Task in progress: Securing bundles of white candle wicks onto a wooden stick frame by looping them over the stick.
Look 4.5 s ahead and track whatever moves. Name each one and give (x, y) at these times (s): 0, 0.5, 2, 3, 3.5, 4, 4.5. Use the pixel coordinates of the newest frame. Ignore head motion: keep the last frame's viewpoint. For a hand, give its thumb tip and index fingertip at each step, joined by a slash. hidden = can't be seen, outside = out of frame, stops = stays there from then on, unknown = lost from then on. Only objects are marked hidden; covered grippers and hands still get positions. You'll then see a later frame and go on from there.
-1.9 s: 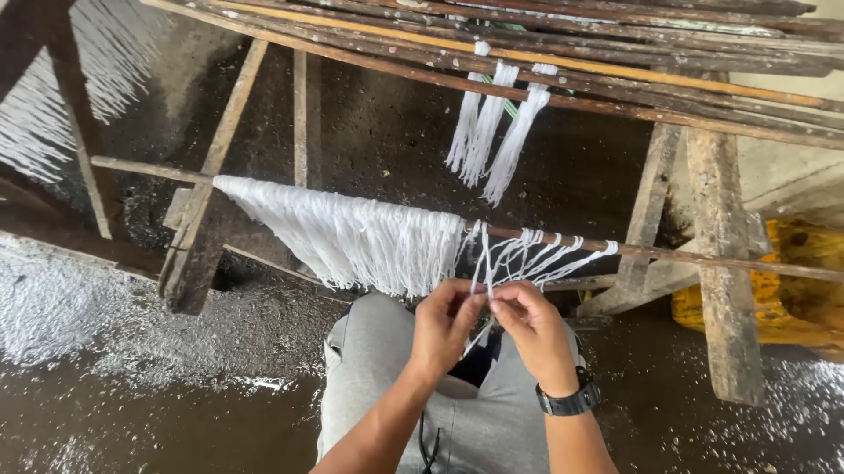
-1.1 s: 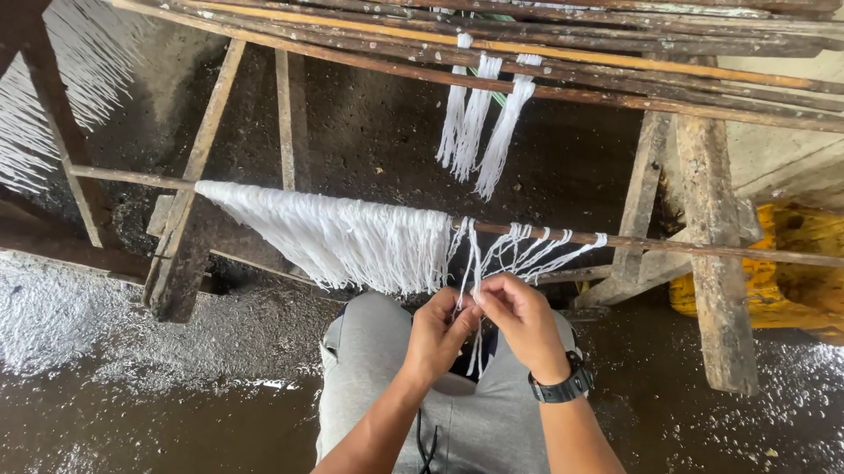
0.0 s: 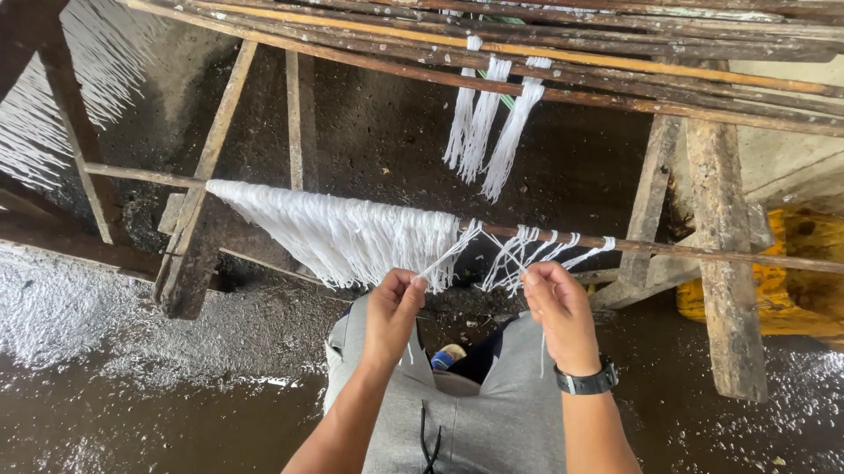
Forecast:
small white wick bundle: (462, 248) (486, 267) (486, 268) (481, 264) (484, 270) (506, 249) (506, 249)
left hand: (423, 280)/(424, 287) (479, 311)/(476, 316) (496, 326)/(488, 318) (476, 313)/(475, 296) (458, 326)/(448, 332) (467, 340)/(465, 334) (471, 377)/(461, 373)
right hand: (531, 275)/(522, 278) (476, 301)/(473, 299) (497, 307)/(499, 307) (480, 330)/(471, 327) (480, 354)/(478, 349) (451, 396)/(455, 406) (458, 431)/(470, 417)

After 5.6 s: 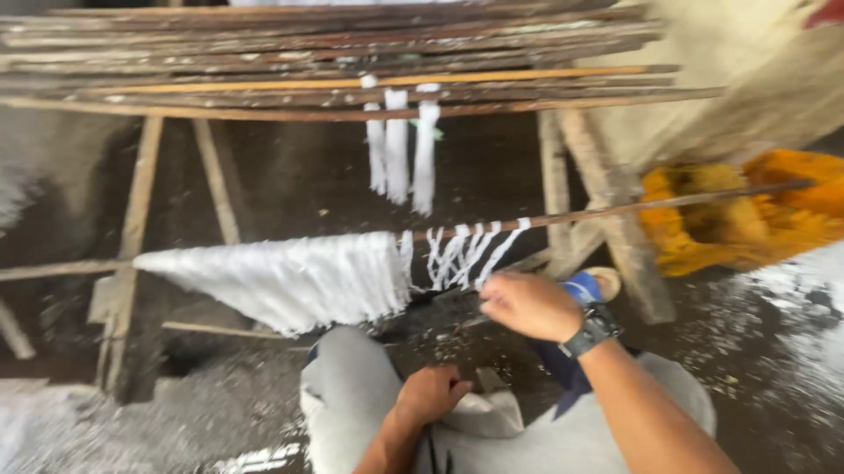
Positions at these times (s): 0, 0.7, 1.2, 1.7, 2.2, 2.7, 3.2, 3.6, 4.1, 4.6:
loose bunch of white wicks: (462, 254) (462, 254) (462, 254) (489, 243) (476, 243) stops
small white wick bundle: (406, 259) (406, 259) (406, 259) (406, 259) (393, 260) (439, 253) (449, 261) (440, 284) (436, 284) (434, 269)
left hand: (468, 385)/(454, 389) (491, 283)/(497, 278) (469, 283)/(468, 266) (516, 273)/(499, 255) (378, 315)/(381, 290) (396, 273)/(379, 249) (434, 266)/(432, 246) (460, 285)/(460, 289) (451, 302)/(446, 300) (436, 307)/(435, 304)
right hand: (486, 306)/(491, 302) (514, 246)/(506, 238) (508, 260)/(505, 259) (542, 248)/(549, 232) (393, 273)/(400, 256) (447, 256)/(442, 261) (473, 266)/(468, 264) (471, 289)/(466, 283) (459, 292)/(453, 289) (471, 279)/(459, 287)

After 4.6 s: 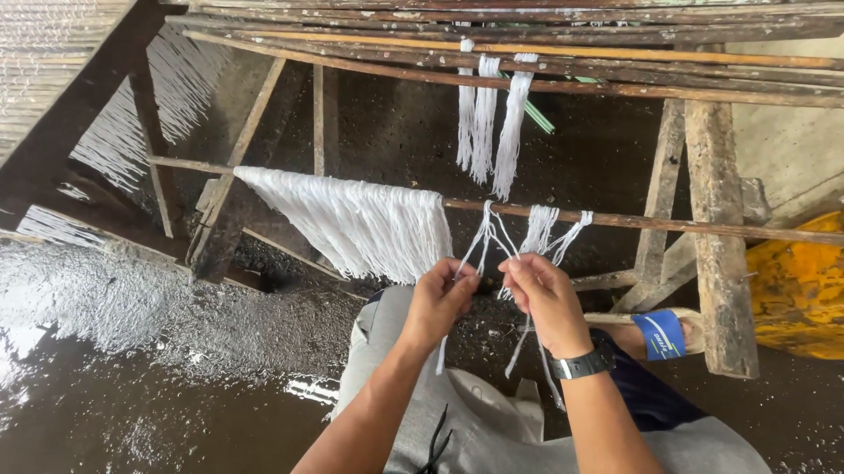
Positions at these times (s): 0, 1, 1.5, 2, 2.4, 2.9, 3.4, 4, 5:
small white wick bundle: (487, 248) (512, 236) (499, 255) (487, 254) (495, 229) (481, 246) (487, 253) (494, 252) (481, 234)
left hand: (474, 281)/(474, 279) (399, 248)/(422, 250) (497, 296)/(498, 285) (485, 258)/(485, 260) (432, 234)/(434, 238) (487, 254)/(486, 257) (497, 280)/(507, 294) (485, 262)/(497, 231) (461, 255)/(457, 213)
right hand: (515, 262)/(501, 268) (533, 252)/(529, 251) (503, 275)/(501, 267) (507, 274)/(497, 270) (527, 257)/(520, 254) (519, 261)/(510, 262) (509, 267)/(501, 263) (497, 288)/(489, 289) (471, 294)/(472, 289)

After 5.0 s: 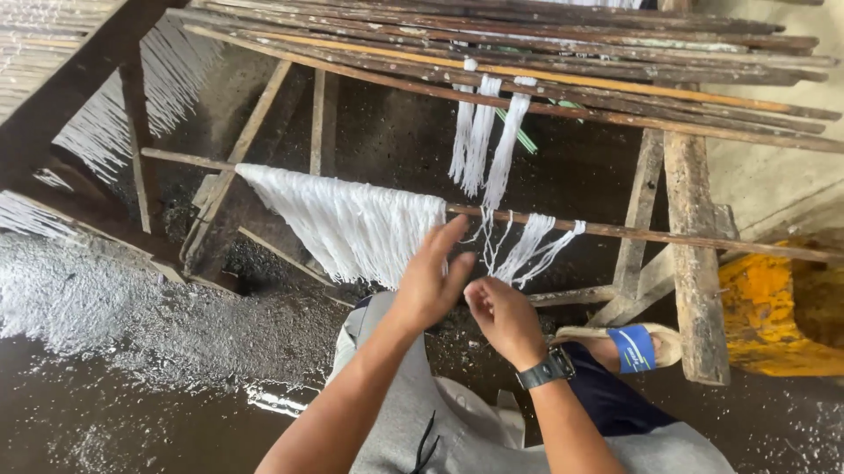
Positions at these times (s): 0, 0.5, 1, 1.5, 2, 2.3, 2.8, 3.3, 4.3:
loose bunch of white wicks: (525, 246) (613, 242) (582, 255) stops
thin white wick bundle: hidden hidden (444, 234) (491, 257) (495, 271) (496, 262) (505, 263) (529, 252) (506, 268)
left hand: (468, 259)/(465, 220) (614, 302)/(607, 253) (393, 276)/(404, 261) (433, 251)/(435, 225) (498, 287)/(496, 273) (483, 279)/(487, 279) (482, 284)/(488, 278) (431, 225)/(447, 228) (498, 283)/(498, 283)
right hand: (470, 299)/(470, 295) (459, 323)/(470, 323) (437, 237)/(452, 221) (506, 226)/(501, 226) (498, 271)/(497, 265) (509, 265)/(509, 260) (495, 281)/(499, 279) (529, 265)/(530, 249) (513, 271)/(511, 279)

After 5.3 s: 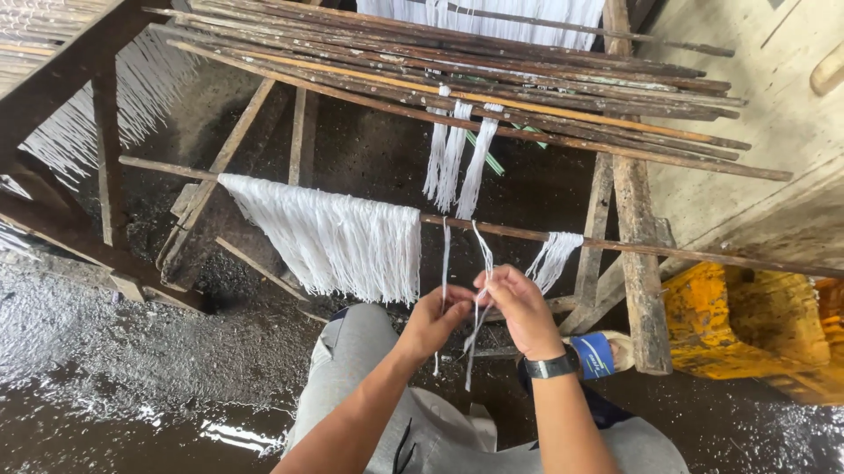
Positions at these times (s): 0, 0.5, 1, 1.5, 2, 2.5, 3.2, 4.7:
thin white wick bundle: (480, 279) (470, 259) (464, 279) (493, 269) hidden hidden hidden hidden
thin white wick bundle: hidden hidden hidden hidden hidden (420, 230) (495, 269) (503, 259)
left hand: (474, 304)/(480, 297) (420, 248)/(436, 262) (441, 345)/(432, 335) (491, 261)/(477, 238) (483, 307)/(490, 278) (371, 282)/(385, 271) (452, 280)/(458, 265) (427, 262)/(444, 274)
right hand: (488, 283)/(488, 286) (532, 263)/(537, 253) (465, 334)/(474, 348) (462, 335)/(470, 328) (457, 309)/(455, 297) (416, 233)/(427, 228) (495, 274)/(490, 268) (512, 292)/(507, 288)

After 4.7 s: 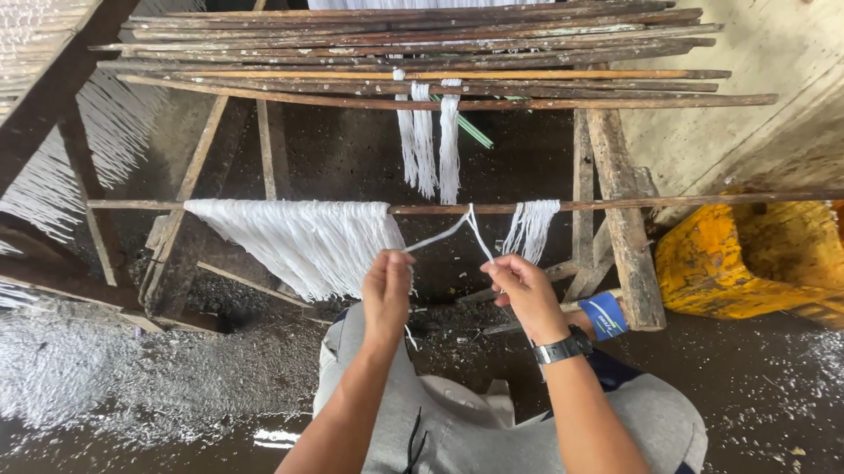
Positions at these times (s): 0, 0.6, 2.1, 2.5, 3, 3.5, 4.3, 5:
thin white wick bundle: (475, 237) (470, 274) (467, 272) (467, 264) (467, 258) (466, 240) (470, 259) (467, 261)
left hand: (396, 254)/(416, 263) (471, 308)/(466, 300) (446, 295)/(454, 290) (429, 294)/(439, 299) (464, 277)/(461, 272) (428, 260)/(440, 261) (461, 305)/(471, 320) (436, 268)/(452, 285)
right hand: (490, 269)/(486, 265) (462, 285)/(457, 283) (463, 279)/(467, 282) (465, 286)/(471, 291) (452, 301)/(457, 300) (473, 280)/(471, 279) (477, 280)/(458, 273) (517, 262)/(539, 225)

